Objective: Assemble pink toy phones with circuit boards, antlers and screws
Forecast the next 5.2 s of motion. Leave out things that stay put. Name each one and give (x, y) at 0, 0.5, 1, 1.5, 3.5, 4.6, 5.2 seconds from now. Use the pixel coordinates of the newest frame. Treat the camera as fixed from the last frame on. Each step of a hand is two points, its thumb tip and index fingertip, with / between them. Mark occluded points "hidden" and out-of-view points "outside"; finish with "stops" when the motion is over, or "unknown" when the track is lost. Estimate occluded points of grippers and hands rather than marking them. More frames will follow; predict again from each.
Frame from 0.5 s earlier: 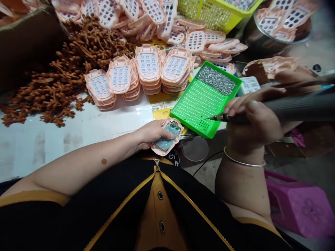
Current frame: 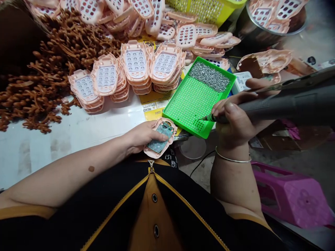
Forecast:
pink phone shell with circuit board: (160, 138) (157, 134) (156, 134) (157, 134) (157, 135) (56, 154) (14, 158)
gray electric screwdriver: hidden hidden (229, 166) (227, 166) hidden hidden (168, 144)
left hand: (171, 141)/(171, 133) (166, 133)/(166, 124) (165, 135)/(166, 127) (166, 135)/(166, 124) (166, 137)/(166, 125) (56, 154)/(69, 135) (13, 159)/(27, 143)

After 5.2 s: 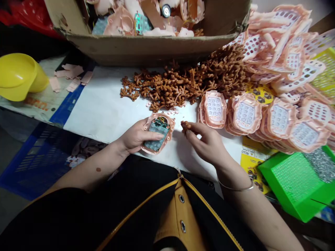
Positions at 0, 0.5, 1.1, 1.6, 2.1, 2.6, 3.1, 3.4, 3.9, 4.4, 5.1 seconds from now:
pink phone shell with circuit board: (158, 133) (175, 141) (188, 158) (189, 162) (190, 166) (191, 168) (187, 162) (177, 146) (184, 133) (194, 148) (194, 152)
brown plastic antlers: (186, 126) (194, 143) (212, 143) (207, 146) (205, 148) (210, 153) (203, 144) (188, 125) (191, 109) (208, 121) (202, 127)
pink keypad cover: (214, 109) (214, 109) (214, 109) (214, 109) (214, 109) (214, 109) (214, 109) (214, 107) (207, 122) (208, 152) (218, 160)
left hand: (166, 137)/(169, 126) (187, 144)/(185, 132) (203, 165)/(200, 151) (203, 170)/(201, 158) (202, 175)/(202, 164) (202, 179)/(202, 167) (201, 168)/(200, 157) (188, 148)/(187, 137) (193, 132)/(194, 126) (204, 148)/(206, 141) (201, 132)/(204, 140)
right hand: (186, 131)/(181, 133) (197, 148)/(195, 139) (219, 150)/(222, 140) (213, 152)/(211, 153) (209, 154)/(211, 155) (215, 157)/(212, 148) (227, 134)/(212, 134) (215, 129)/(210, 128) (205, 146)/(202, 148) (231, 157)/(212, 145) (237, 170)/(207, 146)

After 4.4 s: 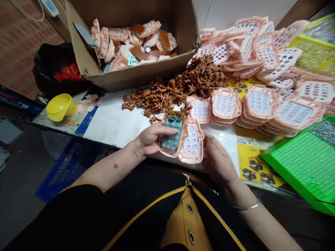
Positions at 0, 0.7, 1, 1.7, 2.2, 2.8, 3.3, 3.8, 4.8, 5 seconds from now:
pink phone shell with circuit board: (172, 135) (175, 141) (173, 142) (174, 141) (196, 138) (202, 137) (190, 149) (191, 144) (199, 135) (189, 131)
brown plastic antlers: (176, 112) (178, 118) (174, 120) (181, 118) (208, 117) (214, 123) (195, 124) (191, 131) (215, 123) (187, 105)
pink keypad cover: (191, 141) (200, 146) (204, 147) (205, 144) (201, 142) (203, 142) (190, 152) (190, 149) (199, 141) (190, 134)
left hand: (177, 133)/(182, 129) (176, 122)/(184, 130) (173, 126)/(182, 135) (169, 121)/(185, 132) (211, 149)/(202, 115) (214, 144)/(210, 123) (204, 140)/(196, 137) (208, 150)/(202, 133) (215, 150)/(208, 134) (193, 118)/(204, 124)
right hand: (207, 140)/(193, 134) (212, 150)/(191, 137) (218, 151)/(194, 140) (216, 147)/(195, 139) (199, 148)/(189, 132) (195, 152)/(192, 132) (200, 160)/(183, 147) (196, 153)/(193, 138) (210, 140)/(200, 130) (188, 147)/(196, 123)

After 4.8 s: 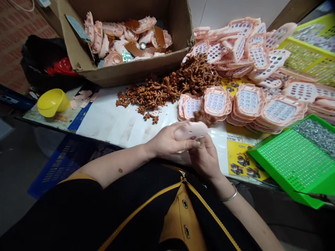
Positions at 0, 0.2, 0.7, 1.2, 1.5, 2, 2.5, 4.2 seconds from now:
pink phone shell with circuit board: (189, 131) (180, 127) (207, 136) (254, 173) (255, 175) (253, 173) (250, 177) (245, 173)
gray electric screwdriver: (323, 198) (323, 198) (323, 198) outside outside outside outside outside
brown plastic antlers: (205, 119) (178, 101) (214, 110) (277, 158) (276, 160) (271, 157) (271, 162) (262, 155)
pink keypad cover: (190, 137) (182, 130) (208, 139) hidden hidden hidden hidden hidden
left hand: (203, 144)/(198, 130) (183, 113)/(195, 120) (216, 128)/(219, 129) (279, 181)/(267, 173) (275, 187)/(265, 176) (273, 182)/(262, 171) (273, 187)/(267, 177) (264, 177)/(259, 171)
right hand: (199, 135)/(191, 127) (179, 142)/(187, 119) (247, 171)/(261, 141) outside outside outside unknown

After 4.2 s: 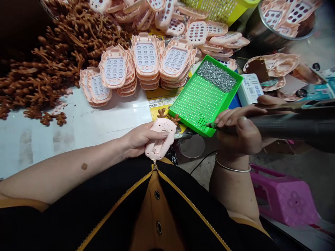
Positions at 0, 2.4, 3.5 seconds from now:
pink phone shell with circuit board: (160, 139) (152, 126) (151, 121)
gray electric screwdriver: (283, 127) (276, 122) hidden
brown plastic antlers: (169, 116) (148, 103) (144, 100)
left hand: (171, 136)/(171, 131) (155, 114)/(155, 108) (153, 107)/(150, 105)
right hand: (237, 122)/(258, 99) (230, 115)/(246, 99) (165, 150)/(173, 149)

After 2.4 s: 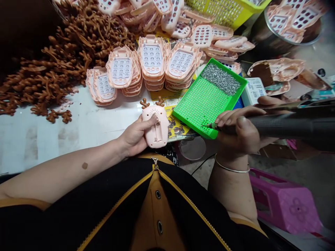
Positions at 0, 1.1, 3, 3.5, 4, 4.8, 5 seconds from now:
pink phone shell with circuit board: (155, 126) (155, 122) (156, 122) (157, 122) (152, 149) (91, 149) (74, 155)
brown plastic antlers: (152, 103) (148, 100) (148, 101) (150, 101) (171, 147) (109, 141) (95, 153)
pink keypad cover: hidden hidden hidden hidden (153, 153) (93, 153) (75, 159)
left hand: (159, 115)/(159, 108) (157, 108)/(155, 106) (158, 108)/(154, 109) (158, 109)/(156, 108) (151, 158)/(159, 145) (91, 160)/(98, 141) (80, 163)/(74, 149)
right hand: (236, 118)/(252, 102) (171, 150)/(179, 149) unknown

